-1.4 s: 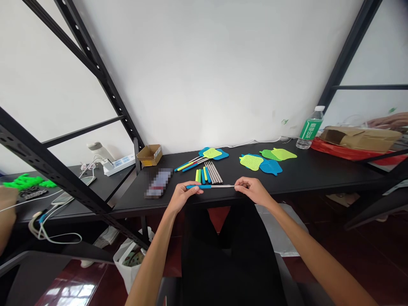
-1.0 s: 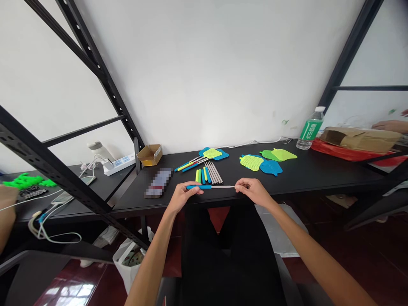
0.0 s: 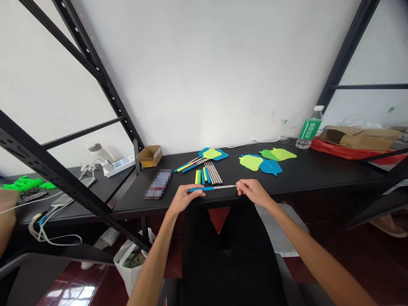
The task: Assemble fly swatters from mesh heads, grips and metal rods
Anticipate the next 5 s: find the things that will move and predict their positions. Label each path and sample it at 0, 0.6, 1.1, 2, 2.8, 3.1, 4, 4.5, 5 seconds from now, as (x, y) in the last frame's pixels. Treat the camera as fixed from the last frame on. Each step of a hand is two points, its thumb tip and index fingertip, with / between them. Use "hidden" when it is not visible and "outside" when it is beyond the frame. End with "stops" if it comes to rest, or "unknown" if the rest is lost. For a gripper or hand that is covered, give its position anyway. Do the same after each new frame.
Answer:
blue mesh swatter head: (271, 167) (271, 167) (271, 167) (265, 171) (265, 173) (264, 176) (260, 175) (255, 178) (248, 182)
right hand: (238, 182)/(241, 195) (237, 180)/(240, 193) (238, 182)/(235, 185) (258, 177)/(256, 173) (258, 180)/(268, 162) (257, 184)/(268, 164) (253, 180)/(264, 162) (254, 177)/(253, 170) (248, 178)/(245, 174)

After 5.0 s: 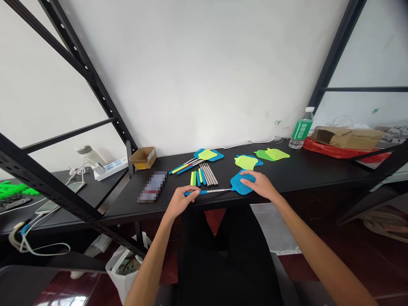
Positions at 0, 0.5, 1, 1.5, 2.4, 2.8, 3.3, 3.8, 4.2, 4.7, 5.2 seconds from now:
left hand: (199, 191)/(200, 192) (204, 196)/(204, 193) (205, 198)/(205, 195) (204, 196)/(205, 194) (206, 197)/(206, 196) (207, 197)/(205, 196) (211, 205)/(207, 194) stops
right hand: (243, 179)/(240, 175) (244, 179)/(242, 175) (243, 178)/(242, 174) (241, 179)/(241, 174) (243, 177)/(240, 176) (242, 176)/(241, 175) (243, 176)/(241, 175) (244, 175)/(241, 175) (244, 174)/(240, 174) (245, 174)/(239, 168) (258, 181)/(245, 166)

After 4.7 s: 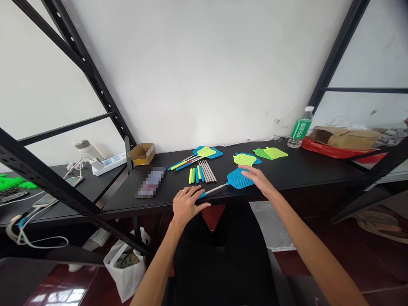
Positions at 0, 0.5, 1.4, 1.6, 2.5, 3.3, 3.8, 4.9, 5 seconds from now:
blue mesh swatter head: (241, 178) (244, 179) (245, 176) (239, 176) (240, 170) (241, 172) stops
left hand: (209, 203)/(205, 191) (208, 203)/(205, 191) (208, 202)/(204, 192) (205, 196)/(204, 191) stops
right hand: (243, 172)/(238, 166) (256, 179)/(244, 164) (251, 173)/(246, 166) (250, 172)/(246, 170) (254, 169)/(248, 160) (251, 169)/(250, 170) (252, 170)/(248, 162) (249, 171)/(248, 167) (250, 170)/(247, 165)

